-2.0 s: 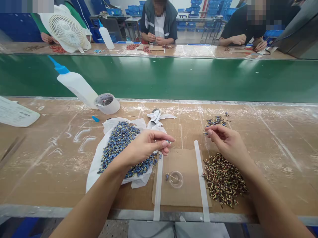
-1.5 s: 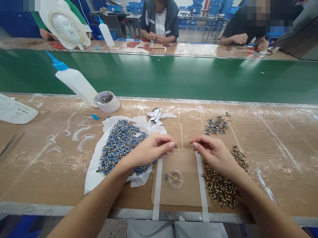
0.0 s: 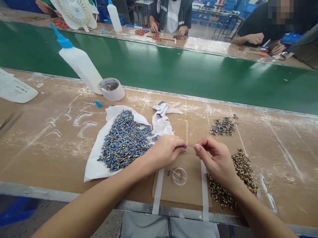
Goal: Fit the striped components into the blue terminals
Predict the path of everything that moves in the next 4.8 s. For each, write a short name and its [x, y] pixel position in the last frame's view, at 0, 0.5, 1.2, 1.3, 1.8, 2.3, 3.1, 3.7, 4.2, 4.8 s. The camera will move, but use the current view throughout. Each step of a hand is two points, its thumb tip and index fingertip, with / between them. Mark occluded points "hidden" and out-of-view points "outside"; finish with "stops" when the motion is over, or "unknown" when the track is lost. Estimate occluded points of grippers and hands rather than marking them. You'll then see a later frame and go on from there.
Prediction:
wooden toothpick: [176, 174] [178, 173] [181, 173] [183, 170] [195, 145] [193, 146] [192, 148] [180, 171] stops
right hand: [194, 148]/[196, 154] [175, 177]/[171, 174] [184, 171]/[185, 175] [186, 165]/[186, 168] [204, 145]/[203, 142] [199, 147]/[198, 145] [197, 150]/[195, 149] [192, 172]/[184, 166] [218, 158]/[214, 159] [212, 148]/[208, 148]

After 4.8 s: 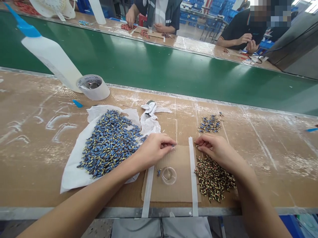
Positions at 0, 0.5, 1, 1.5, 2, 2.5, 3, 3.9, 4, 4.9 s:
brown and yellow striped component: [197, 145] [192, 137] [183, 143] [183, 141] [182, 142] [181, 144] [181, 148] [183, 143] [182, 144] [179, 148]
left hand: [172, 147]/[177, 147] [174, 148]/[179, 145] [176, 149]/[177, 151] [177, 146]/[180, 148] [178, 146]/[179, 148] [174, 144]/[174, 149] [170, 147]/[173, 153] [177, 147]/[180, 144] [176, 147]/[179, 147] [168, 151]/[169, 158]
right hand: [200, 146]/[197, 146] [196, 139]/[192, 140] [186, 146]/[184, 145] [185, 145]/[184, 144] [183, 146]/[183, 147] [182, 149]/[183, 152] [181, 150]/[185, 155] [184, 145]/[185, 147] [183, 147]/[184, 149] [179, 150]/[183, 154]

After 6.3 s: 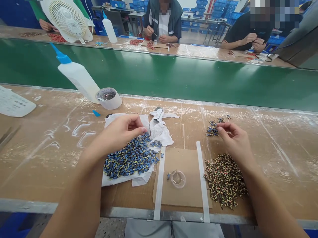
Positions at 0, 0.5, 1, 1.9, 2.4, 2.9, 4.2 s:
wooden toothpick: [178, 176] [178, 176] [178, 176] [185, 169] [192, 149] [192, 149] [191, 156]
blue terminal piece: [147, 132] [168, 134] [179, 144] [184, 150] [188, 153] stops
left hand: [149, 130]/[143, 133] [168, 133]/[172, 136] [179, 143]/[184, 147] [183, 152]/[189, 153] [187, 156]/[192, 161] stops
right hand: [218, 128]/[217, 127] [210, 134]/[207, 132] [181, 174]/[180, 172] [187, 165]/[187, 168] [199, 146]/[200, 146] [197, 146]/[198, 146] [198, 159]/[198, 160]

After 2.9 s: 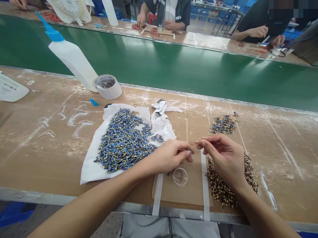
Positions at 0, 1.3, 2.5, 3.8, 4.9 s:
wooden toothpick: [195, 145] [195, 153] [180, 171] stops
brown and yellow striped component: hidden hidden [224, 150] [198, 140] [192, 144]
left hand: [190, 154]/[194, 159] [190, 153]/[196, 158] [187, 148]/[191, 149] [189, 148]/[192, 146] [187, 148]/[185, 151]
right hand: [202, 143]/[203, 143] [203, 157]/[203, 158] [226, 148]/[224, 150] [199, 145]/[198, 143] [193, 148]/[194, 150]

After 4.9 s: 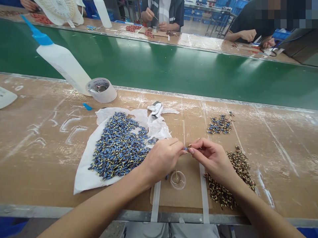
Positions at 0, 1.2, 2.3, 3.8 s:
left hand: [185, 151]/[183, 153] [184, 152]/[182, 159] [185, 150]/[184, 157] [177, 156]/[179, 160]
right hand: [190, 151]/[192, 153] [191, 153]/[196, 158] [193, 148]/[192, 148] [188, 152]/[191, 157]

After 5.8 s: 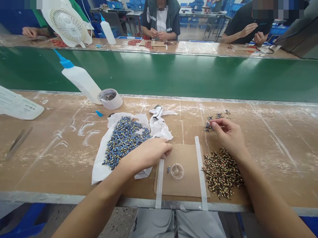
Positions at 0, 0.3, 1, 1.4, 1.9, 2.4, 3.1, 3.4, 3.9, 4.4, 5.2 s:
wooden toothpick: [176, 168] [176, 168] [178, 168] [185, 160] [191, 141] [189, 142] [188, 144] [189, 144] [177, 167] stops
blue terminal piece: [165, 154] [175, 144] [180, 142] [182, 143] [184, 146] stops
left hand: [163, 154]/[165, 158] [172, 146]/[173, 148] [179, 142]/[181, 143] [181, 146]/[183, 145] [184, 149]/[186, 147] [184, 149]/[185, 149] [184, 149]/[185, 150] stops
right hand: [213, 124]/[210, 124] [187, 156]/[185, 158] [181, 168]/[183, 172] [187, 150]/[187, 154] [196, 140]/[196, 138] [195, 141]/[195, 140] [192, 144]/[192, 145] [197, 143]/[196, 143] [193, 158]/[184, 149] [233, 141]/[234, 141] [215, 133]/[216, 135]

